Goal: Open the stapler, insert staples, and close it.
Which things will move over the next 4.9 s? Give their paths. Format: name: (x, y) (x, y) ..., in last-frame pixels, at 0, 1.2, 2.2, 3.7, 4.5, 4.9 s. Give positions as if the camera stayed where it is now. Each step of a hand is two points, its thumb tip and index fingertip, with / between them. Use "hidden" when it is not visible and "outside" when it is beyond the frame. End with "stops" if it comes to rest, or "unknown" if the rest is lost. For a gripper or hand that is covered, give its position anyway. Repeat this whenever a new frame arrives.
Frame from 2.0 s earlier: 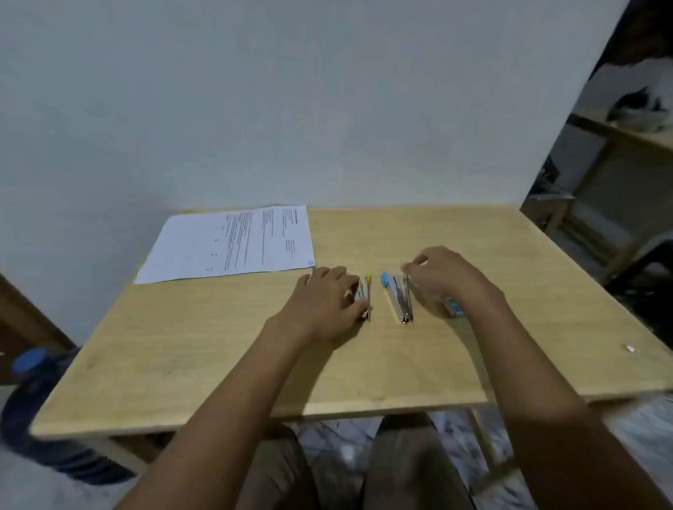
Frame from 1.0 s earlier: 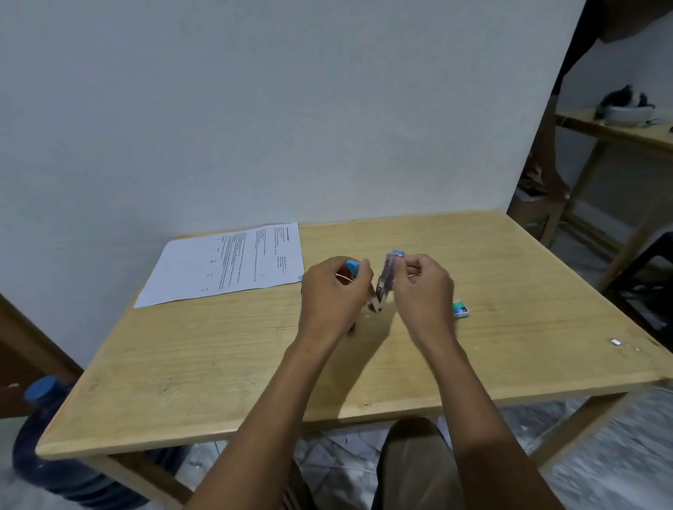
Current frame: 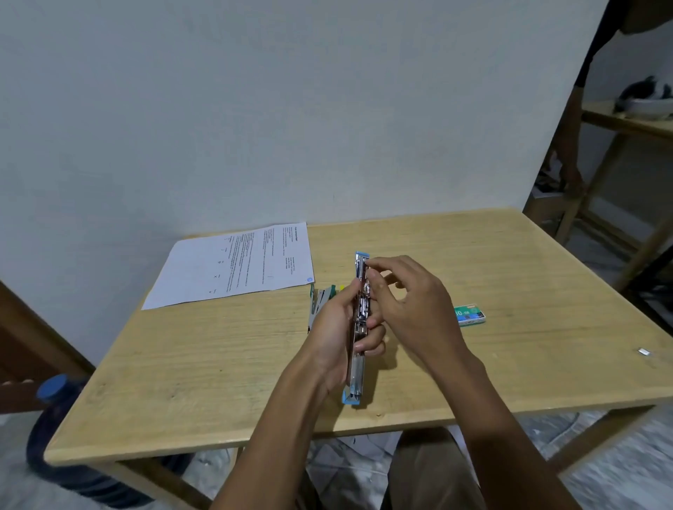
blue-tipped metal stapler: (360, 324) (353, 325) (347, 325) (375, 357) (393, 321) (356, 361)
left hand: (361, 276)/(384, 287) (354, 278)/(366, 290) (353, 273)/(368, 288) (391, 318)/(381, 349) (389, 312)/(368, 331) (419, 312)/(403, 299)
right hand: (371, 272)/(366, 264) (363, 310)/(359, 300) (365, 275)/(348, 261) (402, 275)/(397, 293) (437, 318)/(449, 305) (467, 308)/(473, 308)

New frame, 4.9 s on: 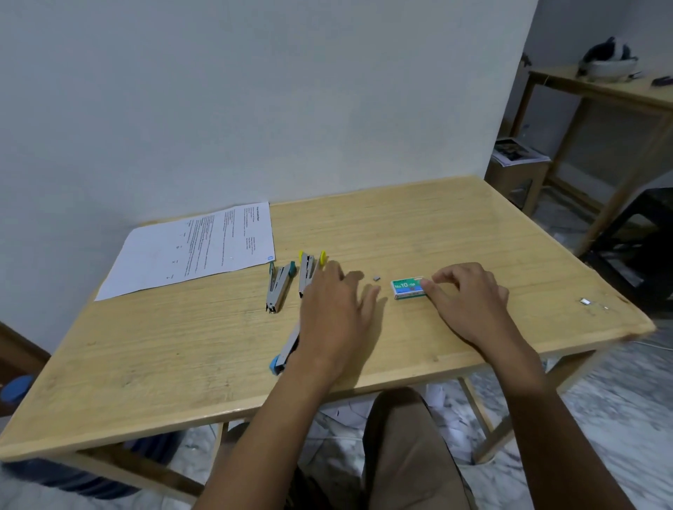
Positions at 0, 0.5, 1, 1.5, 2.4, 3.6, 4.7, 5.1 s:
blue-tipped metal stapler: (291, 345) (291, 345) (291, 345) (291, 345) hidden (319, 314) (297, 315) (296, 317)
strip of staples: hidden hidden (399, 295) (397, 295) (406, 261) (345, 273) (323, 276) (322, 283)
left hand: (374, 282)/(360, 270) (406, 291)/(394, 276) (403, 297)/(392, 280) (400, 297)/(391, 283) (391, 290)/(376, 261) (334, 284)/(343, 308) (316, 283)/(327, 303) (316, 284)/(327, 303)
right hand: (423, 275)/(430, 275) (421, 288)/(422, 269) (426, 291)/(419, 271) (394, 293)/(394, 295) (407, 259)/(404, 257) (349, 270)/(339, 272) (324, 271)/(318, 268) (320, 275)/(318, 263)

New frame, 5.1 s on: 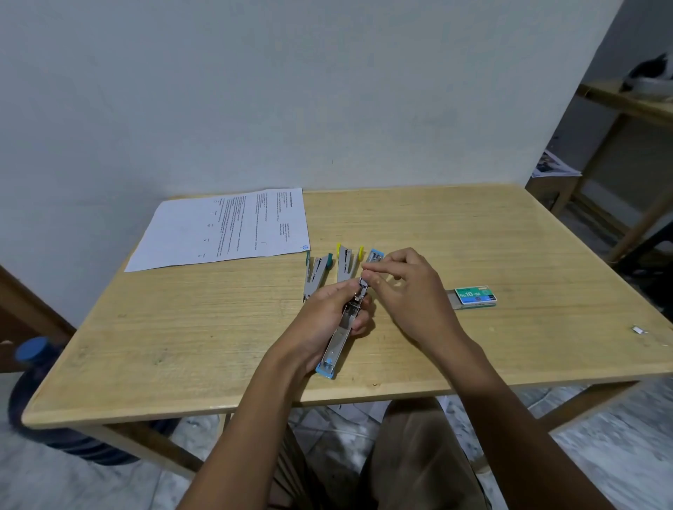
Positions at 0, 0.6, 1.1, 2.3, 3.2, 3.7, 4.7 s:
blue-tipped metal stapler: (349, 314) (349, 312) (348, 312) (349, 312) (348, 312) (350, 310) (371, 276)
left hand: (358, 280)/(370, 301) (358, 280)/(377, 296) (358, 282)/(371, 298) (357, 283)/(370, 294) (358, 279)/(367, 301) (357, 285)/(368, 280) (378, 287)/(385, 275)
right hand: (364, 271)/(361, 259) (372, 288)/(361, 283) (380, 275)/(371, 263) (379, 263)/(376, 256) (365, 276)/(367, 276) (338, 353)/(341, 334) (379, 248)/(390, 235)

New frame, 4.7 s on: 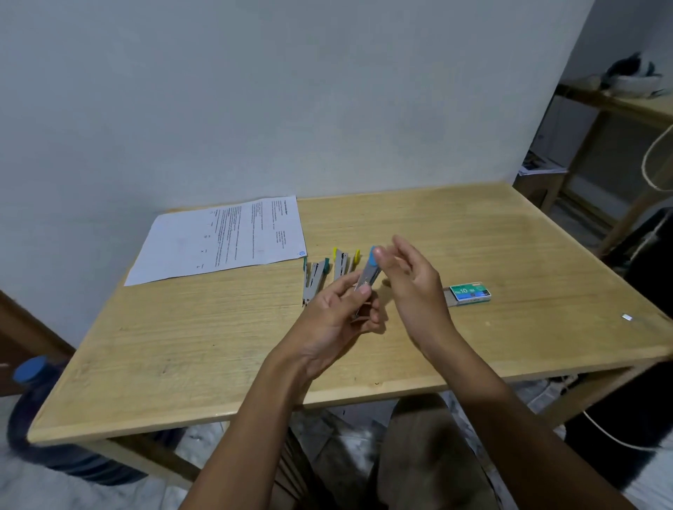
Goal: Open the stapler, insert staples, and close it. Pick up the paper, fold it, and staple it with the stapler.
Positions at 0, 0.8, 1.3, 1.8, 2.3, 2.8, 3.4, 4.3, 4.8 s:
blue-tipped metal stapler: (367, 278) (378, 251) (350, 226) (325, 237) (327, 227) (334, 226) (346, 235) (347, 235) (364, 220)
printed sheet of paper: (223, 238) (223, 238) (224, 236) (214, 231) (201, 215) (196, 210) (243, 263) (263, 224) (282, 182)
left hand: (375, 288)/(381, 276) (236, 232)/(232, 239) (203, 255)/(139, 276) (166, 261)/(153, 271) (135, 219)/(124, 202) (132, 210)/(121, 190) (180, 270)/(181, 257) (235, 243)/(238, 240) (204, 235)/(264, 232)
right hand: (374, 250)/(384, 237) (374, 214)/(366, 244) (334, 212)/(337, 235) (308, 222)/(311, 244) (297, 213)/(302, 231) (296, 218)/(297, 229) (320, 247)/(330, 232) (329, 199)/(320, 209) (330, 208)/(329, 211)

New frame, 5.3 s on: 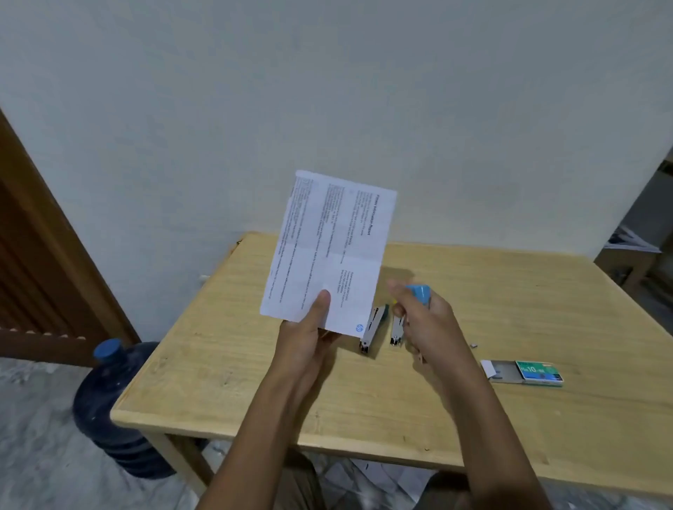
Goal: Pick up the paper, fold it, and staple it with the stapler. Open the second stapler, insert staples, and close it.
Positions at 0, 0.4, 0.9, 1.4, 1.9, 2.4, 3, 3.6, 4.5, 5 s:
blue-tipped metal stapler: (419, 299) (389, 317) (373, 344) (363, 347) (367, 348) (399, 311) (417, 280) (439, 300) (423, 271) (417, 261)
printed sheet of paper: (330, 253) (328, 251) (312, 248) (312, 269) (314, 293) (325, 298) (297, 266) (281, 265) stops
left hand: (331, 293)/(327, 278) (333, 299)/(328, 284) (333, 298)/(332, 290) (333, 299)/(334, 289) (335, 300)/(337, 292) (339, 302)/(341, 288) (280, 273)/(273, 279) (303, 286)/(294, 282) (395, 317)/(400, 300) (394, 317)/(397, 300)
right hand: (392, 280)/(389, 296) (361, 319)/(362, 326) (365, 309)/(355, 330) (358, 301)/(348, 313) (356, 304)/(350, 316) (389, 268)/(379, 300) (392, 272)/(397, 271) (427, 304)/(426, 307) (423, 288)/(431, 272) (423, 275)/(421, 261)

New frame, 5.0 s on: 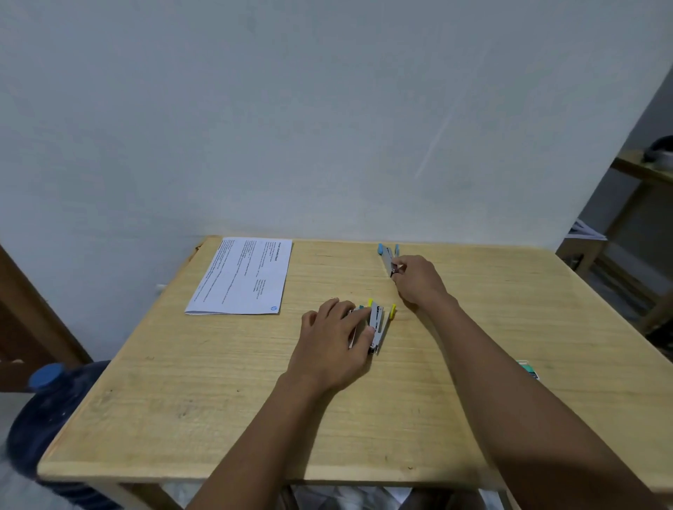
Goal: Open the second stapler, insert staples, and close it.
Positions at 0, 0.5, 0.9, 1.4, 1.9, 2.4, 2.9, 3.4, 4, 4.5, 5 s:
yellow-tipped metal stapler: (380, 326) (380, 326) (374, 319) (391, 326) (396, 322) (410, 315) (366, 323) (353, 309) (356, 317) (384, 338) (371, 354)
left hand: (370, 324)/(372, 304) (371, 325)/(372, 307) (378, 331)/(358, 289) (388, 306)/(381, 300) (388, 309)/(382, 297) (375, 322)/(373, 319) (360, 302)/(382, 314) (344, 299)/(363, 304) (350, 306)/(365, 317) (374, 325)/(398, 334) (370, 299)/(388, 326)
right hand: (397, 275)/(394, 261) (386, 305)/(396, 328) (383, 294)/(381, 304) (392, 300)/(393, 287) (390, 294)/(390, 278) (434, 282)/(429, 284) (369, 312)/(377, 302) (360, 330)/(365, 330) (389, 326)/(381, 335) (398, 261)/(390, 261) (375, 278)/(373, 268)

